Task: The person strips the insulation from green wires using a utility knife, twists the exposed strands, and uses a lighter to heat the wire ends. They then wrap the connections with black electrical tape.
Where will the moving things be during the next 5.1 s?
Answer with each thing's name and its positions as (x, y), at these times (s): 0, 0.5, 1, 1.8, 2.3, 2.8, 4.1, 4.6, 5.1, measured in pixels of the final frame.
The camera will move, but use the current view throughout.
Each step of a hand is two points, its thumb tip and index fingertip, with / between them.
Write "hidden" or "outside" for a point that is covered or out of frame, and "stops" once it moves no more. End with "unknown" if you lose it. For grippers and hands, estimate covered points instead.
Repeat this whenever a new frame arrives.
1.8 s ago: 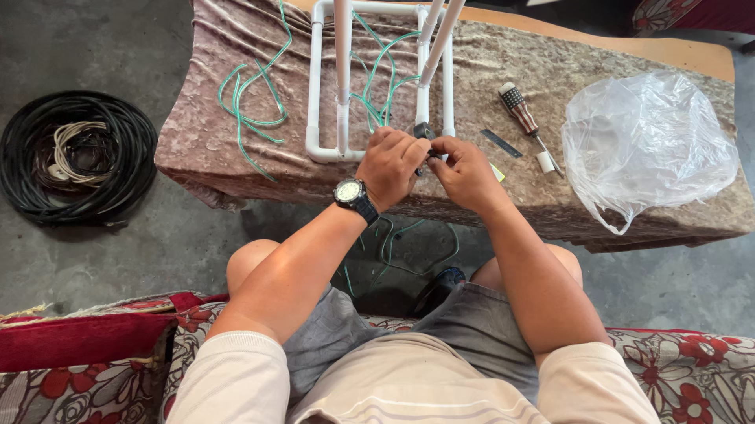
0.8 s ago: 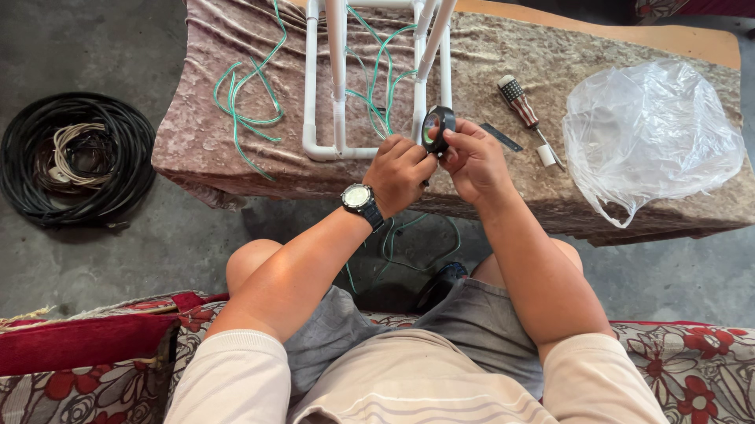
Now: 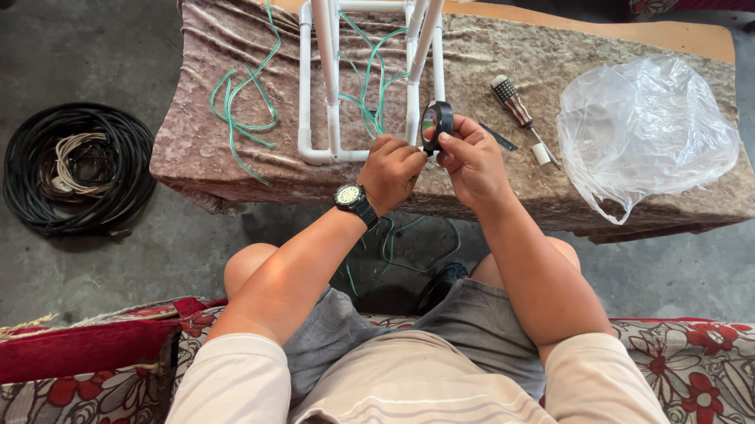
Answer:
black electrical tape roll: (438, 125) (434, 134) (428, 149) (420, 154) (422, 148) (417, 147) (427, 131) (412, 143) (413, 148)
left hand: (417, 164)/(424, 160) (415, 162)/(428, 152) (405, 153)/(406, 154) (405, 148)/(406, 131) (402, 148)/(409, 129) (402, 139)/(404, 128) (413, 166)/(415, 162) (394, 127)/(394, 135) (388, 125)/(391, 132)
right hand: (444, 135)/(438, 121) (441, 139)/(438, 136) (442, 161)/(434, 154) (418, 171)/(418, 169) (421, 166)/(420, 161) (413, 171)/(413, 158) (434, 155)/(419, 129) (425, 182)/(407, 153) (427, 181)/(416, 165)

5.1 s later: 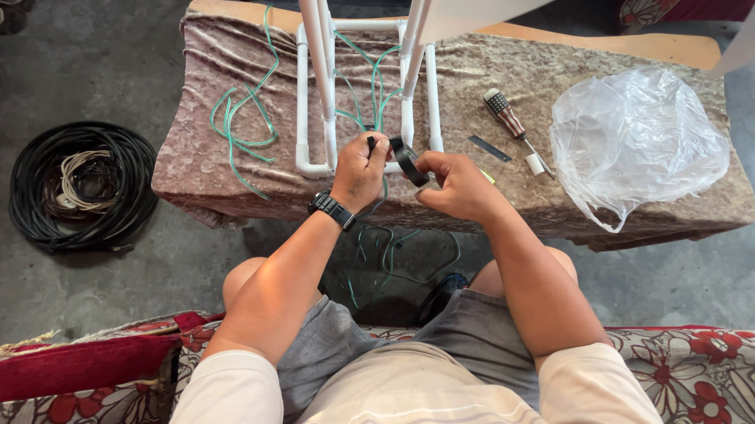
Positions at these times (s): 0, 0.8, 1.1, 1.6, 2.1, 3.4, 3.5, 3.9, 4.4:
black electrical tape roll: (409, 163) (421, 139) (420, 136) (411, 153) (413, 156) (408, 143) (408, 150) (410, 167) (417, 165)
bundle of green wires with taped joint: (373, 126) (372, 140) (369, 140) (372, 121) (376, 123) (361, 139) (359, 138) (367, 127) (362, 127)
left hand: (385, 141)/(388, 147) (406, 169)/(402, 170) (408, 170)/(403, 170) (388, 137)/(387, 146) (387, 141)/(392, 149) (402, 169)/(397, 166) (398, 167)/(397, 165) (392, 148)/(389, 150) (393, 152)/(394, 133)
right hand: (424, 195)/(413, 179) (430, 167)/(419, 134) (433, 166)/(414, 131) (427, 191)/(413, 167) (416, 184)/(417, 164) (420, 175)/(400, 146) (421, 184)/(400, 156) (423, 205)/(401, 182) (420, 192)/(414, 185)

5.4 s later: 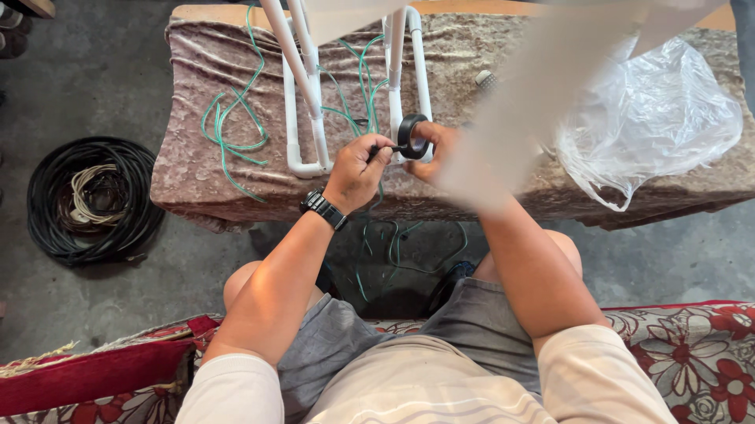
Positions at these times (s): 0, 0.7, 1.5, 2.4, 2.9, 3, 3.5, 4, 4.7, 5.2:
black electrical tape roll: (413, 137) (404, 128) (402, 138) (414, 120) (395, 153) (397, 154) (404, 156) (412, 168) (408, 157) (419, 169)
left hand: (388, 150)/(389, 148) (391, 147)/(386, 149) (377, 135)/(382, 141) (401, 159)/(397, 158) (376, 131)/(377, 136) (375, 131)/(377, 137) (393, 150)/(390, 148) (396, 154)/(395, 151) (396, 152)/(392, 147) (399, 163)/(403, 154)
right hand: (414, 171)/(423, 151) (420, 161)/(401, 131) (407, 162)/(408, 148) (420, 150)/(409, 108) (417, 189)/(401, 167) (414, 192)/(403, 177) (414, 160)/(412, 139) (407, 155)/(409, 152) (407, 151)/(407, 139) (416, 150)/(411, 147)

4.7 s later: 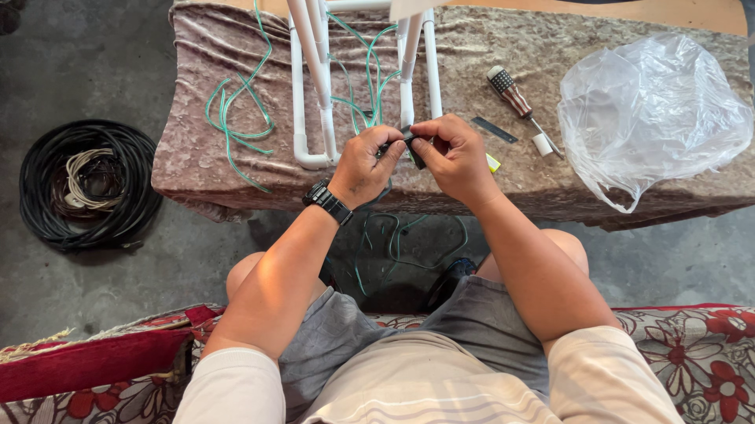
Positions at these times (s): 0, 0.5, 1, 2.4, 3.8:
black electrical tape roll: (415, 150) (426, 162) (429, 156) (419, 164) (407, 128)

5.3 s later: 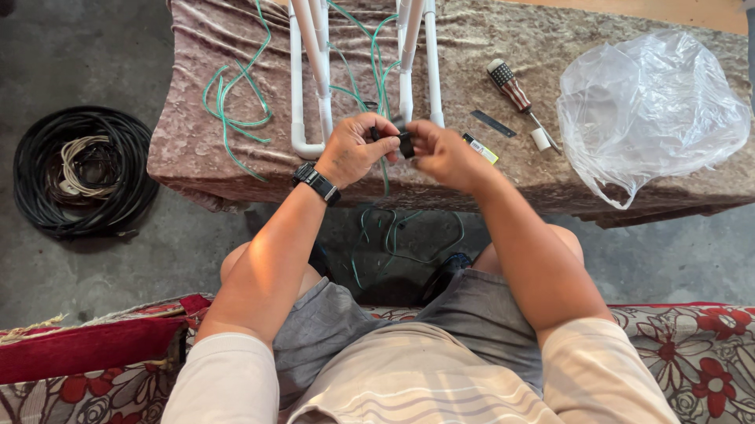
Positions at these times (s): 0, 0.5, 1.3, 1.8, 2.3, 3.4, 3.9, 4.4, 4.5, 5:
black electrical tape roll: (406, 143) (398, 120) (404, 141) (413, 144) (411, 144) (412, 155) (412, 159) (411, 160) (408, 158) (412, 153)
left hand: (396, 141)/(395, 137) (403, 147)/(396, 144) (390, 133)/(399, 119) (396, 140)/(404, 128) (399, 136)/(400, 129) (403, 142)/(403, 123) (407, 145)/(406, 139) (406, 148)/(404, 137) (407, 148)/(404, 138) (400, 140)/(401, 129)
right hand: (410, 164)/(397, 132) (404, 124)/(392, 114) (412, 161)/(417, 170) (417, 166)/(420, 155) (414, 134)/(413, 123) (411, 139)/(411, 120) (415, 134)/(417, 134) (417, 137)/(419, 139) (419, 139)/(417, 141) (415, 127)/(415, 133)

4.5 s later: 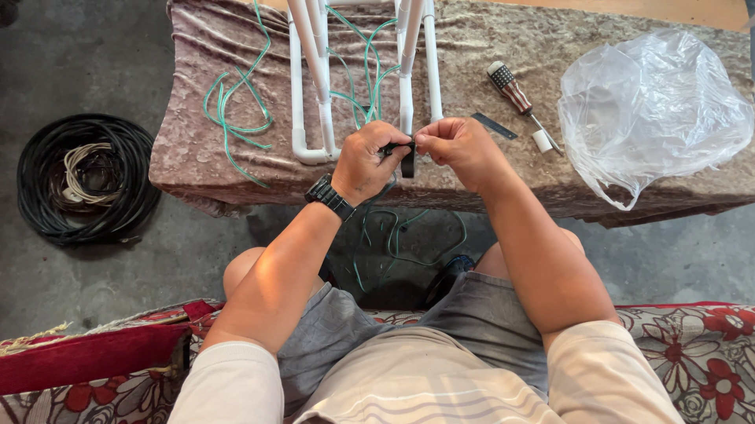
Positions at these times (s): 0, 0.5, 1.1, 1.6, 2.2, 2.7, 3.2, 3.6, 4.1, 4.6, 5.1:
black electrical tape roll: (408, 159) (411, 154) (396, 180) (392, 190) (393, 181) (404, 182) (399, 184) stops
bundle of green wires with taped joint: (368, 114) (369, 114) (358, 118) (363, 141) (370, 131) (377, 129) stops
dark utility knife blade: (494, 125) (494, 125) (494, 125) (494, 125) (494, 125) (494, 125) (484, 116) (474, 113) (413, 183) (416, 175) (420, 176)
left hand: (407, 149)/(403, 140) (399, 142)/(400, 131) (389, 159)/(390, 149) (374, 171)/(351, 166) (392, 168)/(397, 159) (402, 176)/(408, 157) (407, 184)/(400, 164) (408, 184)/(401, 159) (409, 187)/(392, 170) stops
right hand: (418, 140)/(417, 142) (414, 128)/(414, 134) (393, 170)/(392, 157) (387, 174)/(387, 171) (399, 161)/(394, 159) (486, 128)/(498, 112) (489, 129)/(498, 120) (483, 122)/(483, 114) (428, 186)/(427, 179) stops

